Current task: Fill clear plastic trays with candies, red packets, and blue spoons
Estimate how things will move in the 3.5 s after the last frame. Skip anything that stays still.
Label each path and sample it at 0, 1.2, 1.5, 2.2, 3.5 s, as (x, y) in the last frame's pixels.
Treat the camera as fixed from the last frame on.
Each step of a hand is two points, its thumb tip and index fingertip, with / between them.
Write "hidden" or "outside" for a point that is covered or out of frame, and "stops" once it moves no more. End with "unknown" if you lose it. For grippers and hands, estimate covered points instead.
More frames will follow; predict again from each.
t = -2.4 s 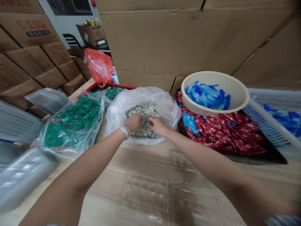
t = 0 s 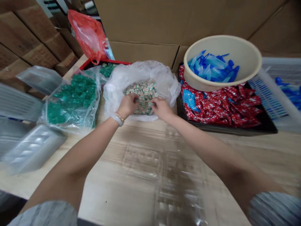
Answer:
small green-and-white wrapped candy: (136, 100) (128, 160) (129, 160) hidden (127, 160)
small green-and-white wrapped candy: (153, 104) (195, 174) (194, 183) (171, 175) (168, 175)
left hand: (137, 101)/(138, 99) (128, 170)/(132, 168) (129, 170)/(133, 166) (134, 181)/(134, 159) (140, 108)/(142, 106)
right hand: (153, 106)/(149, 104) (198, 188)/(196, 178) (197, 194)/(193, 188) (174, 185)/(172, 181) (146, 110)/(147, 111)

